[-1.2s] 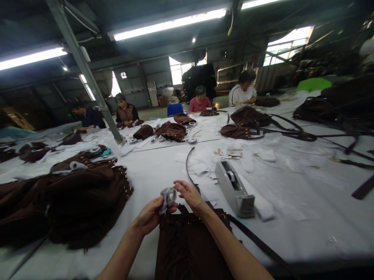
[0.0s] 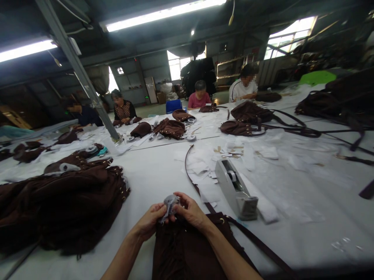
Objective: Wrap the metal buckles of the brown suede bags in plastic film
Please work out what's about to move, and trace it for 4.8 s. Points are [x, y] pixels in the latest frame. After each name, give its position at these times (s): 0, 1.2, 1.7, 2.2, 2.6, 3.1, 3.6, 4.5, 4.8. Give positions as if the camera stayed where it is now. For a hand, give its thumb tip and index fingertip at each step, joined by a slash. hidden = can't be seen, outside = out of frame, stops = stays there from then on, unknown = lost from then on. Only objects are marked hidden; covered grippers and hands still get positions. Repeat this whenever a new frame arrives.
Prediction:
roll of clear plastic film: [170, 207] [176, 213] [177, 213] [177, 214] [177, 215] [177, 215] [178, 214] [175, 203] [176, 203]
left hand: [170, 205]/[174, 211] [179, 211]/[182, 215] [180, 203]/[183, 215] [180, 202]/[184, 217] [182, 209]/[184, 220] [179, 209]/[184, 222] [180, 212]/[185, 218] [176, 200]/[180, 202] [176, 197]/[180, 201]
right hand: [174, 205]/[174, 195] [178, 205]/[176, 200] [182, 198]/[178, 200] [181, 200]/[179, 198] [182, 200]/[181, 197] [183, 199]/[184, 196] [183, 197]/[183, 194] [181, 196]/[178, 198] [182, 197]/[180, 198]

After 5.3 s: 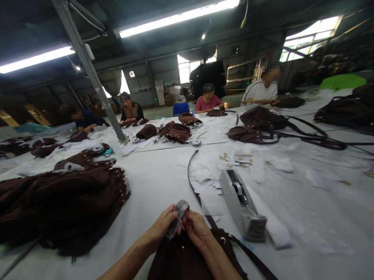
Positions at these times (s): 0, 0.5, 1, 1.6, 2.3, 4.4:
roll of clear plastic film: [178, 216] [180, 216] [171, 212] [176, 215] [173, 216] [161, 214]
left hand: [180, 208]/[182, 215] [180, 214]/[182, 214] [173, 207]/[174, 213] [179, 210]/[180, 213] [177, 212]/[176, 217] [161, 210]/[162, 215]
right hand: [181, 209]/[183, 210] [180, 209]/[183, 206] [179, 204]/[177, 212] [178, 209]/[177, 214] [176, 211]/[176, 220] unknown

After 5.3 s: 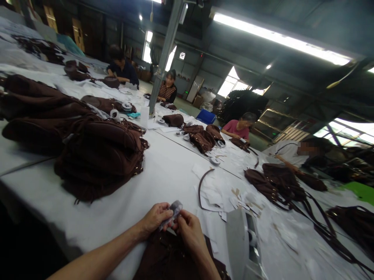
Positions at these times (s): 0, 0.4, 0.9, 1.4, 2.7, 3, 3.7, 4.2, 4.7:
right hand: [178, 214]/[173, 215] [180, 215]/[178, 218] [177, 215]/[176, 217] [179, 211]/[176, 213] [176, 209]/[173, 216] [175, 209]/[172, 218] [175, 210]/[174, 213] [177, 220]/[174, 214] [173, 207]/[172, 208]

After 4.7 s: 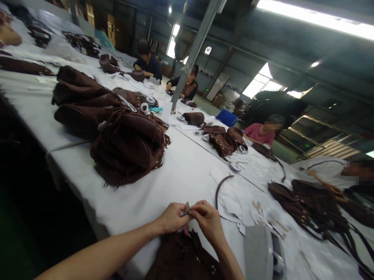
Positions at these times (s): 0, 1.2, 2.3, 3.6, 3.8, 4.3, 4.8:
roll of clear plastic film: [185, 213] [189, 219] [184, 217] [188, 225] stops
left hand: [192, 217]/[192, 221] [193, 223]/[194, 228] [193, 215]/[187, 221] [193, 218]/[189, 225] stops
right hand: [192, 210]/[191, 211] [196, 213]/[191, 219] [196, 220]/[187, 215] outside outside outside outside

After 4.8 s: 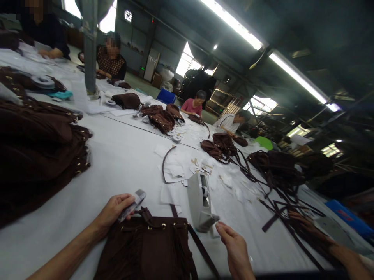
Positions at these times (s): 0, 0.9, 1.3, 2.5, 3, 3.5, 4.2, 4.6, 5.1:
roll of clear plastic film: [134, 203] [136, 198] [138, 197] [142, 194] [140, 196] [138, 198] [127, 195] [103, 244] [134, 218]
brown suede fringed bag: [146, 251] [146, 251] [146, 251] [146, 251] [146, 251] [146, 251] [146, 251] [146, 272] outside
piece of clear tape: [215, 226] [135, 197] [136, 193] hidden hidden hidden hidden hidden hidden
left hand: [137, 196]/[134, 204] [137, 192]/[140, 196] [136, 191]/[142, 195] unknown
right hand: [217, 222]/[216, 223] [135, 195]/[137, 203] [134, 191]/[137, 201] [143, 195]/[145, 200] unknown

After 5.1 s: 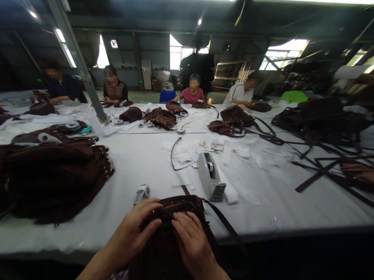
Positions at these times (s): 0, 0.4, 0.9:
brown suede fringed bag: [169, 243] [177, 240] [153, 214]
left hand: [154, 217]/[157, 204] [162, 212]/[162, 195] [143, 193]/[139, 191]
right hand: [186, 231]/[175, 225] [220, 253]/[218, 240] [257, 248]/[239, 235]

